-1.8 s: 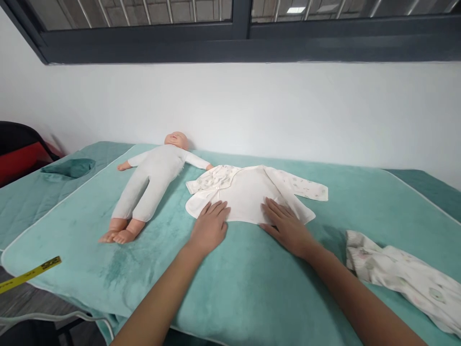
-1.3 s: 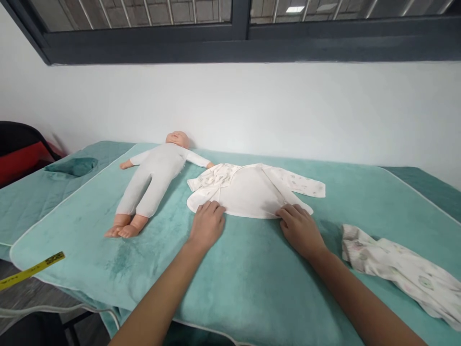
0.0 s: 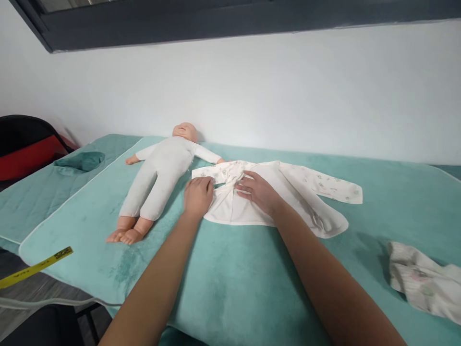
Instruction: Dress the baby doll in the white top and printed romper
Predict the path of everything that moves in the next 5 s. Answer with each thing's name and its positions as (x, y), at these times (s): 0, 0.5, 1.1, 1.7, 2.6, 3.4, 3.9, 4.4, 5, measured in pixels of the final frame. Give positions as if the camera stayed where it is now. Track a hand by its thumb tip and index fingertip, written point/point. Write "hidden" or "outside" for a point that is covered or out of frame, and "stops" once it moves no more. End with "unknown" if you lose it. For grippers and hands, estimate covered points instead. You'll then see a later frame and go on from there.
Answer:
white printed baby top: (272, 189) (278, 192) (290, 194) (291, 194) (275, 203) (270, 203) (264, 200) (261, 205) (271, 196)
left hand: (211, 183)/(214, 182) (221, 187)/(223, 187) (258, 222)/(262, 216) (198, 185)/(210, 178) (240, 232)/(241, 210) (235, 227)/(242, 217) (221, 211)/(216, 230) (206, 217)/(208, 208) (232, 228)/(242, 220)
right hand: (240, 182)/(242, 172) (251, 175)/(248, 173) (262, 172)/(263, 169) (260, 178)/(260, 173) (254, 177)/(257, 181) (257, 176)/(262, 179) (246, 174)/(243, 168) (252, 181)/(250, 183) (277, 232)/(275, 228)

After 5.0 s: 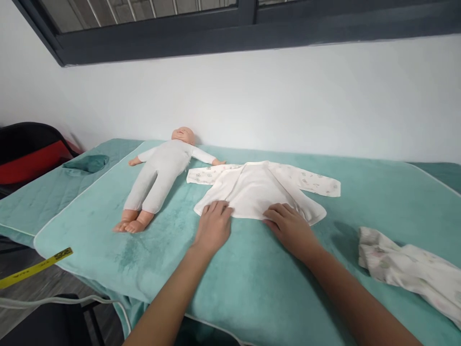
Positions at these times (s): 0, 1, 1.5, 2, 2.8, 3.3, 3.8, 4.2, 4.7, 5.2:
white printed baby top: (258, 190) (260, 192) (256, 195) (260, 194) (260, 193) (263, 193) (265, 192) (264, 193) (263, 199) (263, 200)
left hand: (224, 219)/(233, 212) (252, 223)/(249, 224) (312, 215)/(314, 204) (311, 217)/(313, 215) (306, 218)/(311, 214) (322, 227)/(324, 226) (338, 233)/(335, 245) (336, 229)/(342, 238) (264, 180)/(262, 171) (263, 174)/(260, 166)
right hand: (263, 221)/(262, 218) (325, 186)/(336, 186) (335, 175)/(333, 174) (303, 181)/(300, 172) (279, 176)/(281, 177) (294, 168)/(294, 173) (282, 175)/(276, 169) (271, 185)/(269, 172) (269, 175)/(269, 167) (271, 163)/(271, 163)

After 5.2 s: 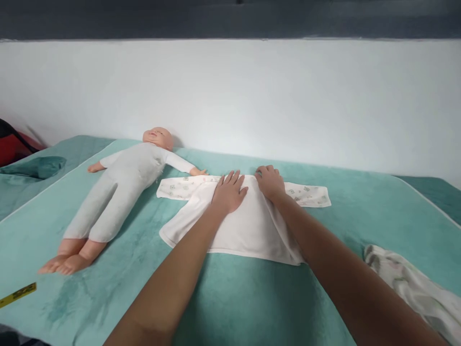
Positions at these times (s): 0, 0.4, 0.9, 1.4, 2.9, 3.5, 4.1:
white printed baby top: (245, 219) (239, 215) (227, 224) (226, 225) (232, 223) (239, 220) (232, 225)
left hand: (246, 188)/(244, 177) (227, 199)/(223, 186) (187, 247)/(191, 224) (182, 273)/(192, 248) (192, 258)/(193, 267) (188, 260)/(191, 269) (184, 264)/(187, 275)
right hand: (257, 174)/(257, 173) (260, 201)/(265, 186) (271, 252)/(276, 227) (285, 318)/(293, 277) (219, 257)/(216, 261) (201, 221)/(208, 205) (191, 264)/(195, 234)

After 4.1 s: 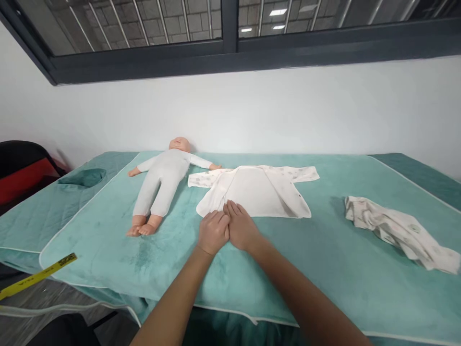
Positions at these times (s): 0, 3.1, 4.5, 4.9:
white printed baby top: (253, 191) (238, 202) (237, 196) (238, 193)
baby doll: (169, 169) (262, 178) (263, 179) (271, 179)
left hand: (224, 220)/(226, 228) (247, 177)/(249, 185) (218, 175)/(214, 180) (216, 174)/(212, 178)
right hand: (226, 225)/(224, 207) (260, 151)/(267, 145) (221, 182)/(225, 178) (226, 176)/(231, 172)

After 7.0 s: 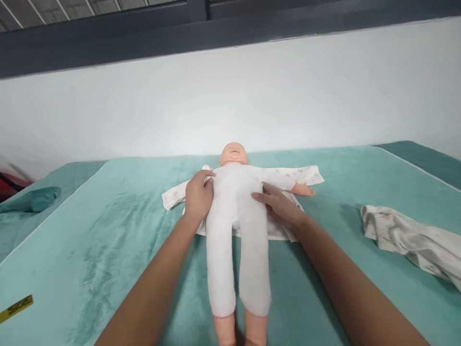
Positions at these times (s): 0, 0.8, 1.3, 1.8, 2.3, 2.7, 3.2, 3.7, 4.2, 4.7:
white printed baby top: (274, 221) (226, 204) (232, 207) (231, 204) (215, 204) (213, 204) (219, 203) (219, 214) (224, 224) (228, 219)
baby doll: (236, 196) (241, 198) (245, 201) (241, 199) (231, 202) (229, 202) (233, 200) (233, 198) (237, 200) (238, 200)
left hand: (208, 181)/(214, 177) (210, 239)/(214, 221) (217, 253)/(222, 254) (175, 207)/(177, 194) (163, 208)/(170, 194) (159, 206)/(168, 193) (158, 208)/(167, 193) (224, 173)/(220, 174) (239, 167)/(240, 166) (233, 166)/(242, 162)
right hand: (251, 195)/(249, 194) (254, 188)/(252, 190) (258, 185)/(253, 181) (256, 188)/(251, 187) (249, 192)/(251, 192) (242, 199)/(244, 187) (246, 200)/(246, 190) (248, 196)/(248, 190) stops

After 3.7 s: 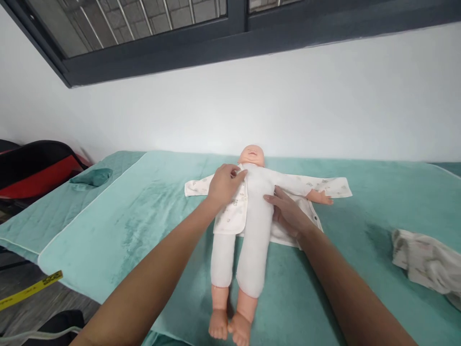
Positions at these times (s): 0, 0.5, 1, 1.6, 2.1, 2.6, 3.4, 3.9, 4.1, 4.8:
white printed baby top: (235, 210) (237, 220) (242, 216) (238, 197) (240, 200) (281, 226) (274, 214) (288, 214) (297, 213) (258, 203)
left hand: (243, 174)/(240, 174) (259, 170)/(260, 169) (253, 168)/(262, 165) (230, 225)/(235, 212) (232, 235)/(231, 222) (283, 184)/(293, 174) (273, 173)/(282, 173) (271, 183)/(277, 175) (287, 185)/(284, 175) (248, 169)/(251, 165)
right hand: (264, 197)/(265, 192) (264, 196)/(264, 192) (264, 196)/(265, 193) (265, 195)/(264, 192) (273, 191)/(270, 184) (274, 197)/(266, 189) (299, 196)/(302, 196) (338, 175)/(328, 181) (319, 182)/(306, 173) (279, 211)/(267, 198)

